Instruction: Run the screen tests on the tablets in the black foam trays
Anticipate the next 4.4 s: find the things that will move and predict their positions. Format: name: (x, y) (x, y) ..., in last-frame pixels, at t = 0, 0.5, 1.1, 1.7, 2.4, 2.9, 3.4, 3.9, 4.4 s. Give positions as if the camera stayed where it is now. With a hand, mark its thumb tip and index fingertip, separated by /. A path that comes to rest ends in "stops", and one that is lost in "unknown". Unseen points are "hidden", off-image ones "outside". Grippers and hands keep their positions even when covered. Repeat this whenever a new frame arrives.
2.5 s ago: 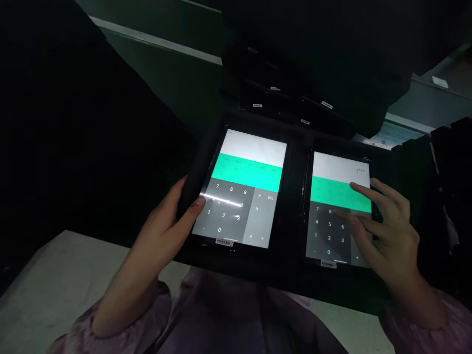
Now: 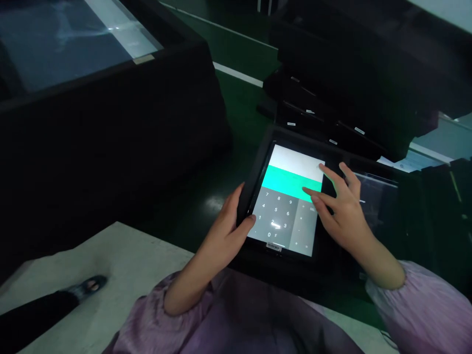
left hand: (253, 211)/(246, 183) (261, 190)/(258, 163) (264, 184)/(256, 163) (262, 180)/(255, 163) (272, 159)/(268, 146) (272, 156)/(266, 145) (269, 167)/(259, 148) stops
right hand: (316, 197)/(303, 195) (293, 208)/(277, 199) (324, 193)/(312, 198) (315, 197)/(300, 190) (394, 217)/(374, 202) (424, 219)/(387, 207) (401, 216)/(372, 207) (395, 210)/(375, 195) (429, 217)/(388, 212)

